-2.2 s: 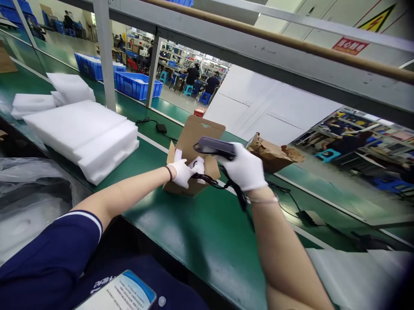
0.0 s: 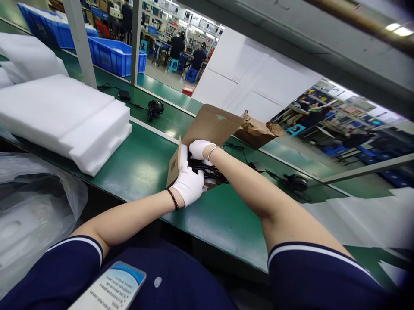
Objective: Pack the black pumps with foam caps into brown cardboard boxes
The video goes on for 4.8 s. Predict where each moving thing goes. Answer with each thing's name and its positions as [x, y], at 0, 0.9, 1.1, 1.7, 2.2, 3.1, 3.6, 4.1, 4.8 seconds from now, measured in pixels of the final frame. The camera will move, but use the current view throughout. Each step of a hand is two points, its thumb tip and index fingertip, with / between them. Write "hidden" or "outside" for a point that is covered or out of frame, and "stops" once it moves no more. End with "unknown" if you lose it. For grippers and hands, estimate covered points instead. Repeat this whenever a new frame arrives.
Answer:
brown cardboard box: [199, 160] [203, 165] [206, 165] [207, 167] [209, 164] [209, 170] [213, 170] stops
black power adapter with cord: [203, 170] [204, 165] [199, 171] [204, 169] [203, 171] [205, 179] hidden hidden hidden
left hand: [204, 186]/[197, 177] [200, 155]/[211, 164] [200, 163]/[202, 167] [195, 166]/[206, 160] [208, 168]/[209, 160] [204, 191]/[216, 171] [200, 175]/[192, 160] [196, 186]/[193, 180] [202, 188]/[189, 176]
right hand: [191, 159]/[194, 157] [212, 173]/[211, 174] [201, 179]/[204, 180] [204, 175]/[210, 179] [208, 183]/[208, 177] [218, 159]/[219, 158] [220, 184]/[216, 169] [212, 185]/[209, 185] [205, 185]/[200, 182]

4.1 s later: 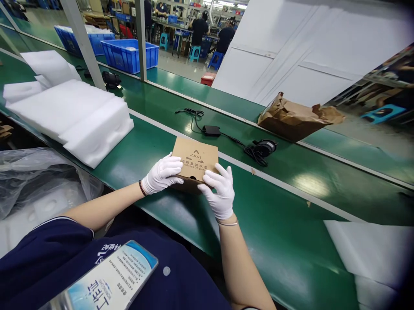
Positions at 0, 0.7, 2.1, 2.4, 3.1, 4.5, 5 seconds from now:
brown cardboard box: [195, 164] [192, 161] [350, 184] stops
brown cardboard box: hidden hidden outside outside outside outside [259, 274]
left hand: [182, 181]/[179, 174] [188, 183]/[176, 169] [214, 204]/[216, 192] [227, 216]/[229, 203] outside [342, 236]/[360, 245] unknown
right hand: [199, 181]/[200, 181] [193, 180]/[190, 177] outside outside outside outside unknown

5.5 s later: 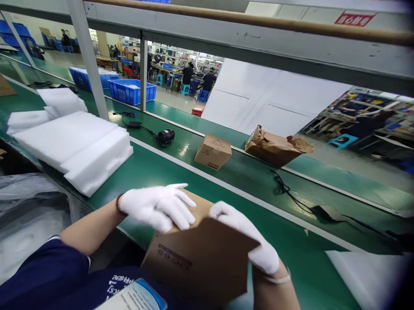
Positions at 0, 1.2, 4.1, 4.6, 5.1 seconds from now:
brown cardboard box: [197, 254] [169, 195] [178, 150] stops
left hand: [175, 248]/[184, 233] [133, 185]/[138, 173] unknown
right hand: [208, 229]/[213, 235] [196, 232]/[200, 214] outside unknown

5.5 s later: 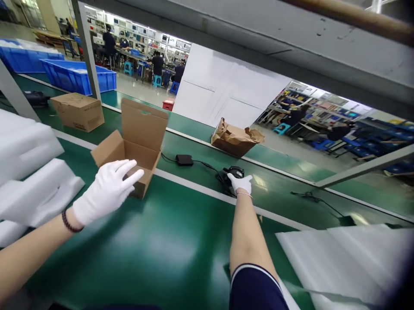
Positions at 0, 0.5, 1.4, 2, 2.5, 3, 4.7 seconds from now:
black pump: [234, 177] [237, 175] [178, 249] [104, 261] [91, 245] [90, 245] [98, 259]
black power adapter with cord: [184, 160] [180, 158] [204, 258] stops
white foam cap: hidden hidden outside [273, 267] [108, 265] [117, 251] [122, 257]
white foam cap: [42, 191] [42, 191] [42, 191] [42, 191] [42, 191] [42, 191] [80, 247]
left hand: [135, 186]/[148, 178] [174, 160]/[174, 159] [172, 263]/[167, 205] [98, 261]/[115, 235] [107, 242]/[88, 236] [112, 244]/[88, 243] [83, 242]/[90, 216]
right hand: [229, 174]/[249, 177] [232, 173]/[238, 177] [186, 266]/[188, 216] [216, 261]/[227, 255] [136, 231]/[123, 232] [133, 225]/[141, 218] [124, 245]/[131, 235]

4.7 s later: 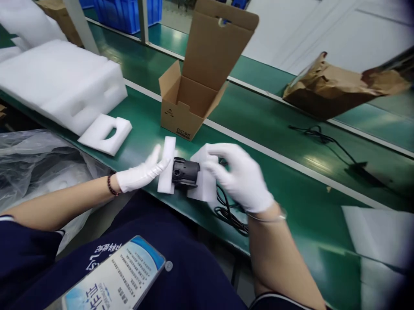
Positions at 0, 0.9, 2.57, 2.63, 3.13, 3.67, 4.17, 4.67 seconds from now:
black pump: [185, 173] [191, 177] [180, 171] [177, 173] [186, 131] [196, 84] [190, 93] [190, 93]
black power adapter with cord: [257, 202] [257, 202] hidden hidden hidden [180, 136] [174, 144] [178, 156]
white foam cap: [205, 175] [211, 181] [202, 174] [199, 174] [207, 130] [215, 83] [206, 93] [206, 93]
white foam cap: [167, 164] [171, 172] [163, 165] [160, 167] [170, 123] [181, 75] [192, 124] [192, 124]
left hand: [174, 159]/[168, 146] [229, 131]/[215, 156] [166, 176]/[169, 164] [167, 179]/[169, 166] unknown
right hand: [203, 169]/[205, 164] [227, 132]/[216, 150] unknown

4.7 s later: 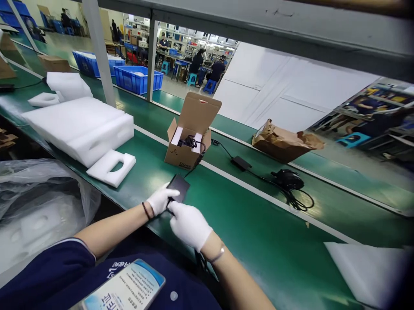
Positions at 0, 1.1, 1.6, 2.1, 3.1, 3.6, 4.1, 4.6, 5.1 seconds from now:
brown cardboard box: [189, 140] [205, 160] [202, 162] [199, 164] [199, 164] [199, 164] [203, 158] [201, 157] [201, 168]
black power adapter with cord: [177, 189] [206, 158] [206, 166] [206, 176] [195, 173] [199, 169] [201, 164] [202, 161] hidden
left hand: [181, 192]/[181, 187] [207, 194]/[209, 168] unknown
right hand: [177, 214]/[172, 208] [212, 155]/[211, 149] [194, 166]/[193, 170] [206, 160]/[203, 162] [200, 177]/[205, 181] [205, 167]/[208, 160] [205, 172]/[204, 152] [211, 151]/[211, 141] [215, 175]/[213, 162]

